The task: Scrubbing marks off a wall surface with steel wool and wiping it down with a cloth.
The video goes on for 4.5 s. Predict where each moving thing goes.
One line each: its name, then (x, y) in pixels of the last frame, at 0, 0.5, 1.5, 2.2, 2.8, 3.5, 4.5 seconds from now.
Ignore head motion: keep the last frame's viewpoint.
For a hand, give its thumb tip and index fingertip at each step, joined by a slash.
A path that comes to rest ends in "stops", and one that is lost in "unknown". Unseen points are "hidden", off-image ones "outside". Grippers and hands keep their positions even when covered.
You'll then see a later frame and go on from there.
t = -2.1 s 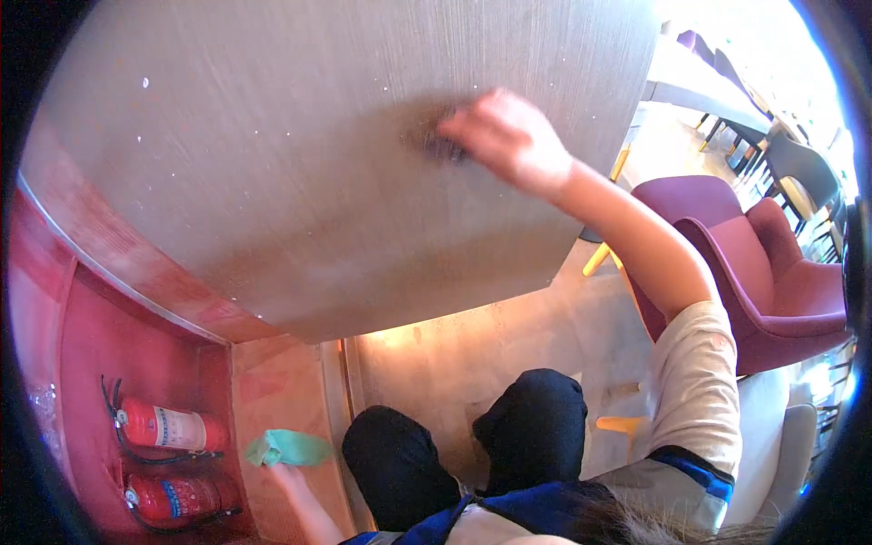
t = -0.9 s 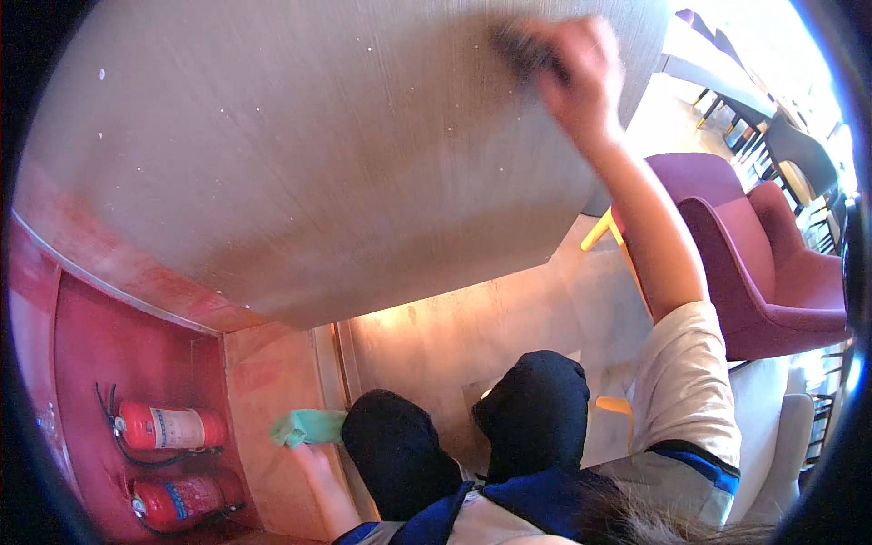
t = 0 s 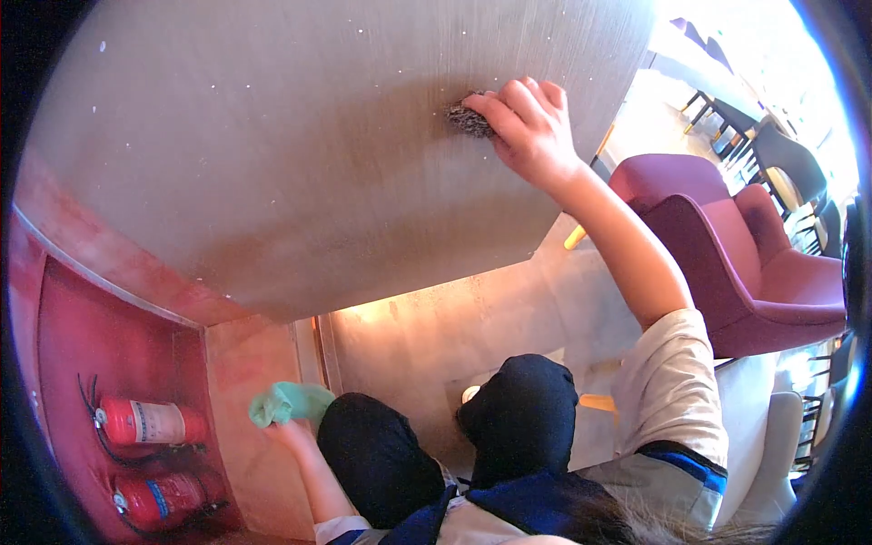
steel wool scourer: (474, 117) (417, 118) outside hidden hidden hidden hidden
green cloth: (289, 405) (290, 410) (293, 439) (288, 431) (291, 430) (297, 421) (302, 408)
left hand: (269, 399)/(261, 393) (262, 412)/(267, 401) (276, 445)/(277, 439) (274, 423)/(266, 420) (282, 420)/(273, 416) (291, 413)/(282, 411) (298, 401)/(290, 397)
right hand: (510, 111)/(485, 86) (443, 106)/(418, 97) outside unknown

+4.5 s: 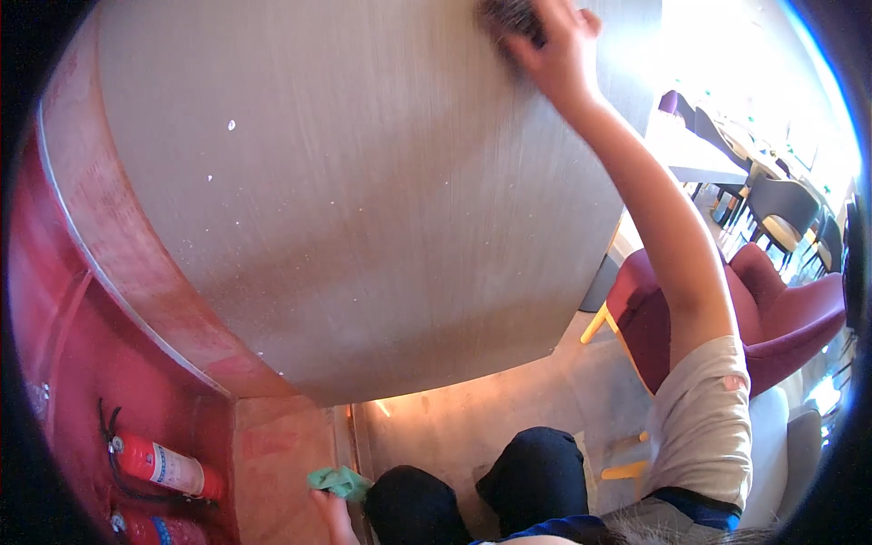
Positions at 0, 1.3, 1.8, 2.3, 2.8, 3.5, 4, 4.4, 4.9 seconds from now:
steel wool scourer: (510, 16) outside (384, 58) (344, 121) (450, 54) (411, 124) (402, 120) (389, 136) (297, 173)
green cloth: (339, 482) (423, 419) (425, 418) (428, 413) (430, 417) stops
left hand: (337, 475)/(327, 472) (430, 416)/(431, 408) (435, 423)/(434, 412) stops
right hand: (505, 33)/outside outside (427, 67)/(390, 50) (396, 97)/(353, 83) (450, 91)/(433, 65) (432, 149)/(400, 119) (406, 137)/(400, 112) (386, 158)/(399, 144) (340, 156)/(310, 146)

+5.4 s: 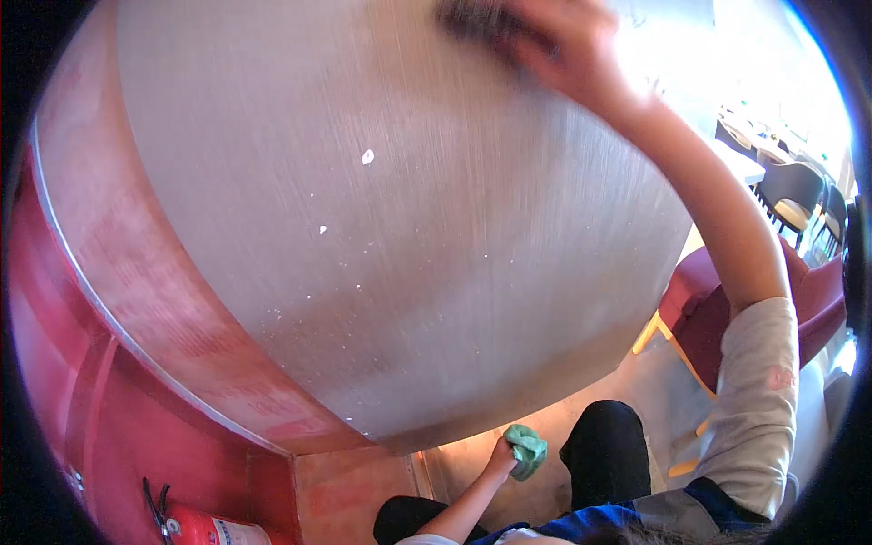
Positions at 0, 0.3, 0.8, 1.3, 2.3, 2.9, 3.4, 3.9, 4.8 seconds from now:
steel wool scourer: (484, 20) (430, 233) (537, 20) (534, 29) (534, 43) (523, 37) (524, 39) (550, 35) (513, 130)
right hand: (515, 51)/(484, 17) (461, 197)/(435, 195) (544, 55)/(509, 17) (538, 66)/(513, 23) (534, 81)/(524, 13) (529, 67)/(526, 15) (545, 63)/(530, 20) (541, 56)/(529, 12) (534, 148)/(503, 107)

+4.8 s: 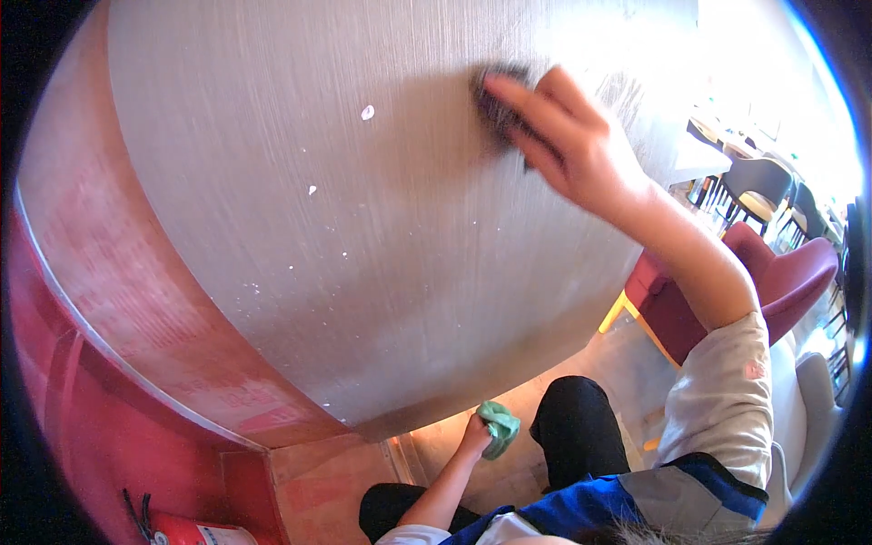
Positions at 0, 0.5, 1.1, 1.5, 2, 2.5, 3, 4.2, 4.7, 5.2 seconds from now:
steel wool scourer: (508, 106) (457, 55) (427, 62) (409, 101) (378, 145) (368, 108) (376, 87) (387, 117) (382, 110) (389, 120)
green cloth: (497, 428) (517, 449) (513, 446) (506, 445) (506, 443) (503, 439) (506, 437) stops
left hand: (502, 417)/(504, 412) (523, 449)/(526, 441) (520, 449)/(524, 441) (516, 445)/(519, 435) (515, 443)/(518, 435) (514, 440)/(516, 434) (514, 437)/(518, 429) (512, 433)/(514, 424) stops
right hand: (526, 124)/(501, 83) (473, 102)/(438, 62) (446, 111)/(407, 72) (444, 116)/(404, 79) (414, 162)/(371, 138) (395, 132)/(360, 111) (399, 115)/(361, 98) (406, 131)/(366, 115) stops

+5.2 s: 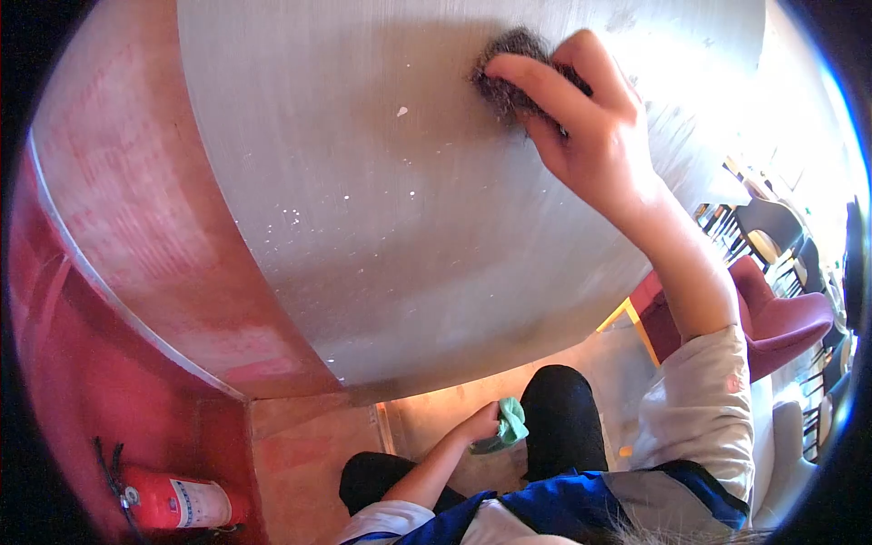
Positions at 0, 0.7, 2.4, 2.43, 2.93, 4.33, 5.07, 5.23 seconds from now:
steel wool scourer: (520, 76) (527, 56) (320, 5) (317, 5) (258, 44) (307, 308) (306, 97) (296, 98)
right hand: (529, 102)/(498, 65) (520, 80)/(495, 38) (373, 20)/outside (368, 28)/outside (293, 130)/(250, 108) (331, 332)/(332, 327) (332, 140)/(294, 128) (345, 109)/(278, 93)

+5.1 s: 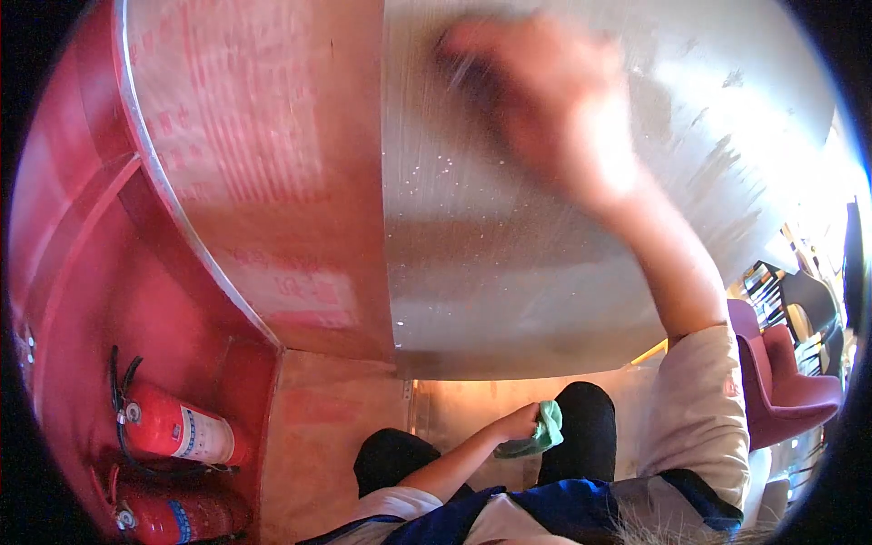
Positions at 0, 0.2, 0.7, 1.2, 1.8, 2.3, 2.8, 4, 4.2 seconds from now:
steel wool scourer: (473, 61) (474, 58) (583, 41) (619, 63) (646, 56) (607, 31) (542, 124) (726, 117) (597, 38)
right hand: (486, 106)/(458, 84) (511, 82)/(464, 47) (541, 16)/outside (592, 58)/(572, 26) (619, 28)/outside (597, 66)/(582, 30) (564, 153)/(540, 118) (713, 128)/(720, 87) (613, 85)/(592, 33)

